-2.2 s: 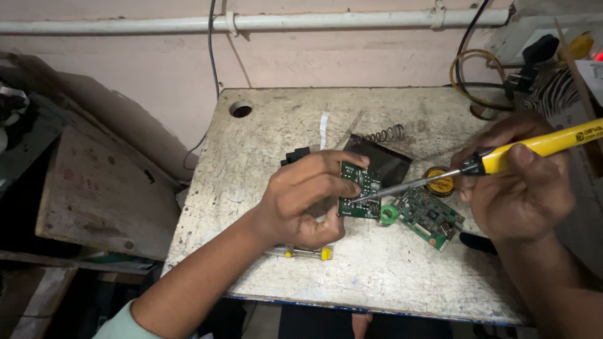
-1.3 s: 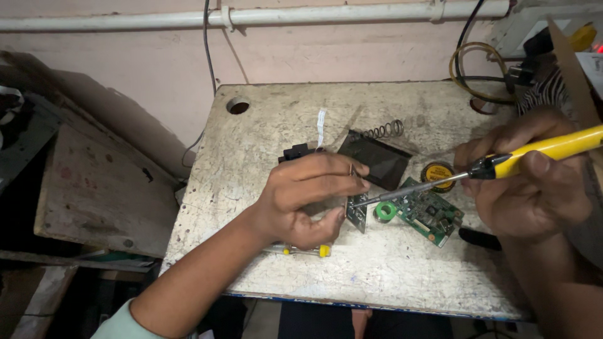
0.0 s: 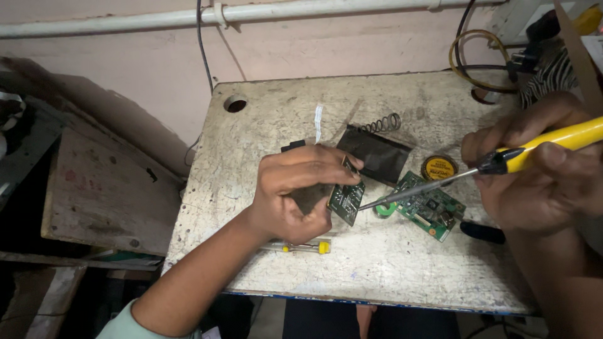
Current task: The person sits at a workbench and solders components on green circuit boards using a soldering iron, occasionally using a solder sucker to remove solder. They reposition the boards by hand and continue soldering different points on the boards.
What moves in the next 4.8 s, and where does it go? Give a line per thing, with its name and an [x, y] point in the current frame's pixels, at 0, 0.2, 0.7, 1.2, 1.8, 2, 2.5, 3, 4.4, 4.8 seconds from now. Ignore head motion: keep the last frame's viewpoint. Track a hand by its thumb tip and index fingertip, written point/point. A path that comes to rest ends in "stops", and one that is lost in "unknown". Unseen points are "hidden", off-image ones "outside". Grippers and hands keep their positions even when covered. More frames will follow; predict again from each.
yellow-handled soldering iron: [496, 164] [495, 164] [504, 165] [498, 153] [481, 154] [480, 156] [478, 159] [476, 158] [478, 168] [479, 169]
small green circuit board with brown reverse: [347, 195] [346, 194] [335, 188] [342, 197] [345, 200] [345, 201] [346, 203] stops
left hand: [321, 200]/[351, 181] [320, 190]/[348, 180] [310, 182]/[327, 168] [320, 193]/[339, 170] [319, 202]/[343, 176] [321, 203]/[347, 180] [320, 204]/[350, 177] [323, 203]/[349, 175] [324, 208]/[349, 183] [324, 207]/[348, 182]
right hand: [553, 148]/[521, 148] [550, 149]/[519, 147] [559, 149]/[528, 144] [557, 135]/[520, 140] [535, 141]/[506, 142] [536, 142]/[507, 143] [531, 144]/[504, 136] [527, 146]/[501, 138] [531, 169]/[505, 150] [530, 169]/[505, 150]

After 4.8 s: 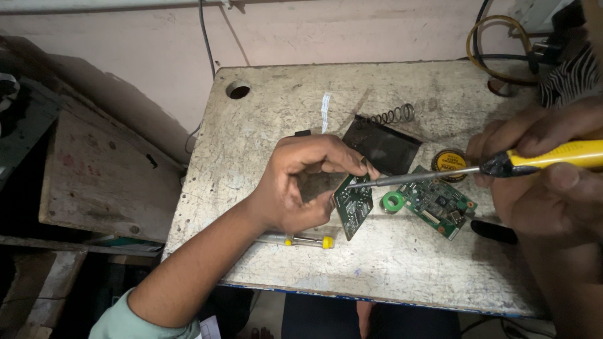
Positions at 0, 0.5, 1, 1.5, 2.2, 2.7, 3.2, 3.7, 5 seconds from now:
yellow-handled soldering iron: [498, 167] [497, 162] [562, 121] [495, 140] [457, 139] [460, 140] [459, 157] [432, 193] [396, 216]
small green circuit board with brown reverse: [352, 201] [353, 199] [354, 198] [364, 191] [385, 160] [394, 170] [387, 169] [379, 182] [356, 185]
left hand: [330, 200]/[357, 176] [329, 195]/[356, 173] [330, 193]/[356, 173] [333, 197]/[353, 180] [361, 167]/[364, 139] [373, 180]/[369, 158] [372, 173]/[357, 142] [362, 164]/[355, 143] [353, 162]/[355, 134]
right hand: [556, 168]/[529, 147] [558, 159]/[529, 142] outside/[583, 120] [439, 211]/[448, 147] [413, 185]/[437, 168] [427, 183]/[453, 168] [404, 195]/[444, 191] [380, 205]/[409, 216] [359, 234]/[367, 221]

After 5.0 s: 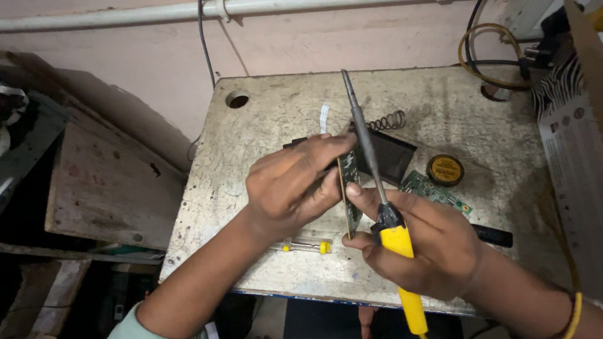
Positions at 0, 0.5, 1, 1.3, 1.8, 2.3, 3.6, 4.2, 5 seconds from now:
yellow-handled soldering iron: [390, 219] [393, 216] [468, 185] [507, 169] [572, 142] [517, 152] [506, 155] [512, 150] [512, 129]
small green circuit board with brown reverse: [350, 190] [349, 190] [335, 183] [344, 179] [343, 172] [343, 178] [342, 181] [344, 185] [357, 173]
left hand: [345, 168]/[346, 140] [349, 173]/[346, 143] [327, 159]/[327, 127] [339, 151]/[338, 123] [332, 138]/[338, 111] [333, 147]/[337, 120] [333, 148]/[337, 124] [335, 150]/[346, 126] [337, 151]/[338, 127]
right hand: [355, 239]/[361, 225] [350, 240]/[372, 238] [417, 222]/[423, 211] [564, 197]/[552, 181] [574, 183]/[539, 169] [582, 176]/[527, 163] [581, 172]/[510, 156] [568, 151]/[520, 150] [448, 210]/[429, 187]

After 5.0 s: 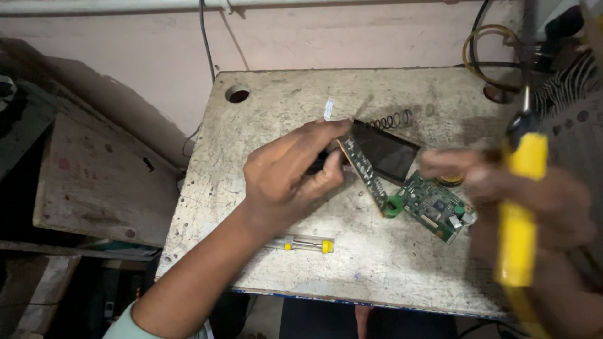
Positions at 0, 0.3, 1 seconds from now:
yellow-handled soldering iron: [525, 129] [438, 176] [438, 196]
right hand: [456, 210]/[438, 186] [389, 218]/[417, 216] [383, 216]/[394, 219]

